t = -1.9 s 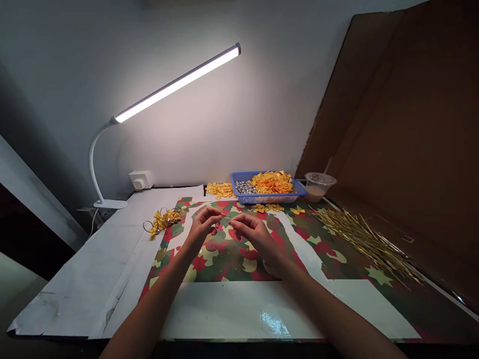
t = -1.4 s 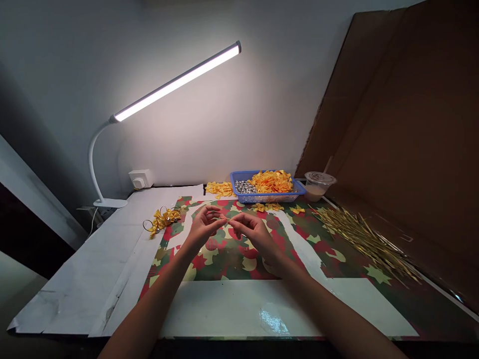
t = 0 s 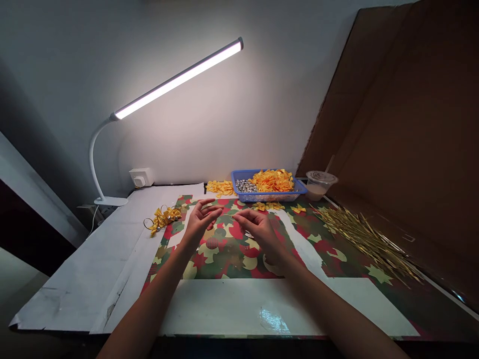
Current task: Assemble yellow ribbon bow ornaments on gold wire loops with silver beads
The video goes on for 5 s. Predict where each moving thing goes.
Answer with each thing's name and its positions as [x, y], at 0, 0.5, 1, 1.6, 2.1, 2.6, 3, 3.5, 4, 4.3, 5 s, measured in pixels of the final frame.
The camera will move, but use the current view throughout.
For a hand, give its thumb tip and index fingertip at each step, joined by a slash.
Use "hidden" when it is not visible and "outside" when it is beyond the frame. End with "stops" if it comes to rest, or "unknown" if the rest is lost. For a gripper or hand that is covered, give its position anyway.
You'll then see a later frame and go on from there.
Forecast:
left hand: [225, 210]/[216, 202] [230, 217]/[220, 206] [229, 218]/[219, 207] [228, 218]/[221, 211] [234, 222]/[222, 212] [232, 220]/[219, 212] [232, 221]/[219, 212] [232, 220]/[219, 212] [229, 219]/[217, 211] [227, 218]/[217, 210] [232, 221]/[224, 215]

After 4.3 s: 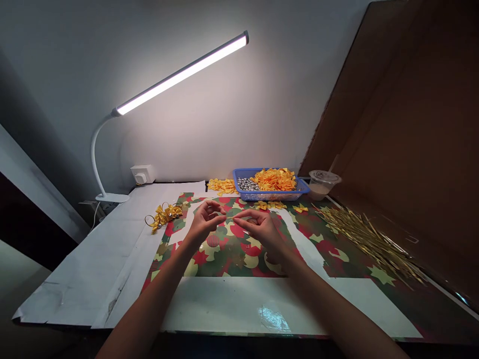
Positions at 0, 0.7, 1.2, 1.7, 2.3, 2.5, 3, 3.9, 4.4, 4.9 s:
short thin gold wire piece: [231, 219] [234, 216] [236, 213] [236, 210] [234, 216] [234, 216] [234, 215] [237, 211] stops
left hand: [228, 216]/[218, 208] [233, 219]/[225, 212] [232, 217]/[232, 214] [230, 213]/[228, 215] [237, 218]/[221, 213] [235, 217]/[219, 213] [232, 216]/[216, 211] [224, 214]/[223, 210] [235, 224]/[233, 221] [237, 223]/[231, 222]
right hand: [233, 219]/[234, 222] [236, 215]/[234, 218] [238, 214]/[237, 216] [241, 212]/[239, 213] [237, 216]/[234, 218] [237, 216]/[235, 218] [238, 214]/[236, 215] stops

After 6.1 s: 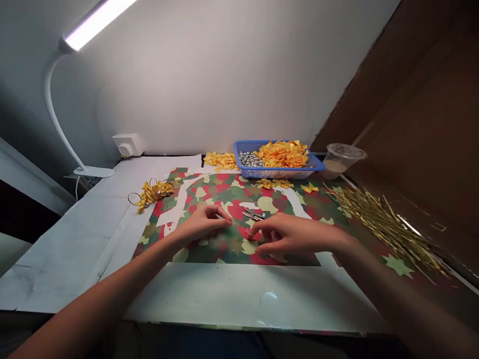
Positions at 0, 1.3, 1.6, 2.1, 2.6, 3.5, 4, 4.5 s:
left hand: [233, 223]/[227, 223] [222, 231]/[224, 229] [223, 235]/[225, 235] [225, 235]/[225, 234] [226, 233]/[225, 237] [227, 232]/[226, 236] [226, 233]/[225, 237] [225, 229]/[223, 234]
right hand: [255, 248]/[252, 244] [231, 233]/[232, 239] [231, 233]/[232, 239] [231, 232]/[231, 237] [232, 235]/[231, 237] [232, 232]/[234, 238] stops

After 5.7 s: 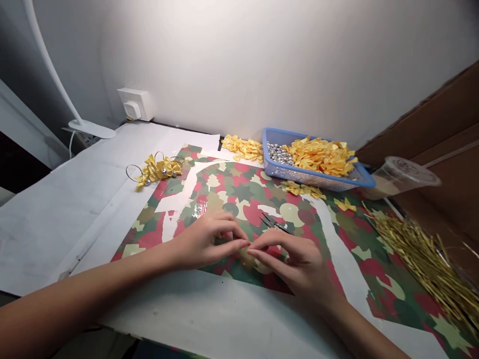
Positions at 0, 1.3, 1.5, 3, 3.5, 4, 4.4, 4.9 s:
short thin gold wire piece: [249, 246] [252, 249] [254, 254] [242, 235] [245, 247] [250, 246] [253, 246] [256, 243]
left hand: [245, 242]/[247, 249] [250, 246]/[244, 253] [251, 251]/[240, 259] [242, 239]/[246, 247] [243, 252]/[252, 259] [251, 251]/[249, 259] [248, 254]/[245, 241] [256, 248]/[251, 246]
right hand: [253, 251]/[251, 258] [259, 252]/[260, 261] [256, 255]/[268, 267] [262, 253]/[234, 232] [256, 248]/[245, 249] [258, 245]/[253, 252] [258, 239]/[262, 255] [262, 232]/[260, 241]

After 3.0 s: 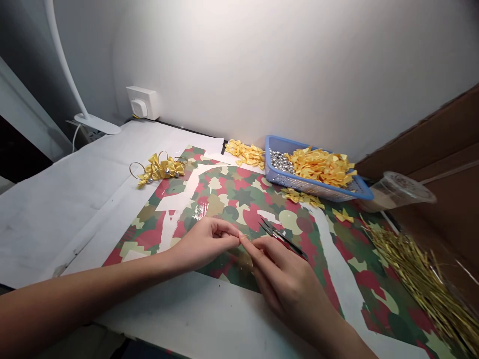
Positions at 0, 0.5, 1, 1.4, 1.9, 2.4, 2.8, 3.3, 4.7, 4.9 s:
short thin gold wire piece: [242, 238] [244, 251] [250, 250] [253, 250] [256, 247] [256, 246] [256, 254] [256, 245] [255, 247] [254, 248]
left hand: [242, 242]/[245, 251] [242, 256]/[251, 263] [250, 255]/[248, 263] [248, 258]/[245, 245] [256, 252]/[251, 250] [256, 248]/[249, 254] [255, 258]/[250, 264] [256, 251]/[247, 258] [254, 247]/[250, 255] [254, 245]/[248, 254]
right hand: [261, 258]/[235, 235] [255, 252]/[244, 253] [257, 249]/[252, 256] [259, 244]/[261, 260] [263, 236]/[259, 246] [260, 242]/[263, 239] [259, 248]/[261, 242] [278, 233]/[279, 231] [256, 246]/[259, 256] [257, 245]/[258, 254]

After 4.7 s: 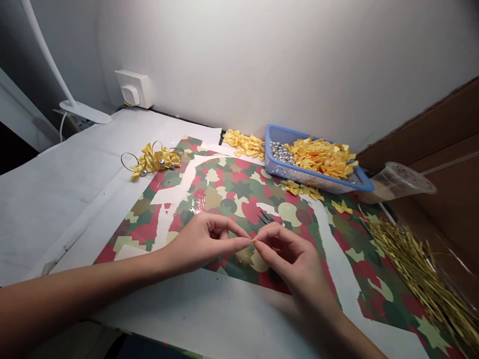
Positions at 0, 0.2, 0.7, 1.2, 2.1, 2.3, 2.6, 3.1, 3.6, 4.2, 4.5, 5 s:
short thin gold wire piece: [253, 240] [252, 241] [248, 236] [249, 237] [251, 227] [252, 231] [254, 233] [253, 234] [254, 234] [250, 236] stops
left hand: [252, 240]/[248, 248] [252, 238]/[246, 247] [250, 233]/[246, 243] [250, 235]/[246, 241] [249, 228]/[250, 235] [250, 231]/[248, 238] [253, 235]/[251, 243] [248, 236]/[242, 242] [248, 233]/[240, 240] [245, 227]/[238, 235] [249, 235]/[240, 244] [248, 231]/[238, 244]
right hand: [254, 240]/[257, 250] [255, 238]/[256, 248] [247, 246]/[243, 246] [250, 242]/[250, 244] [256, 238]/[249, 232] [254, 238]/[252, 241] [256, 237]/[255, 244] [258, 235]/[259, 244] [263, 236]/[264, 243] [254, 239]/[256, 247] [257, 239]/[259, 247] [258, 239]/[254, 244]

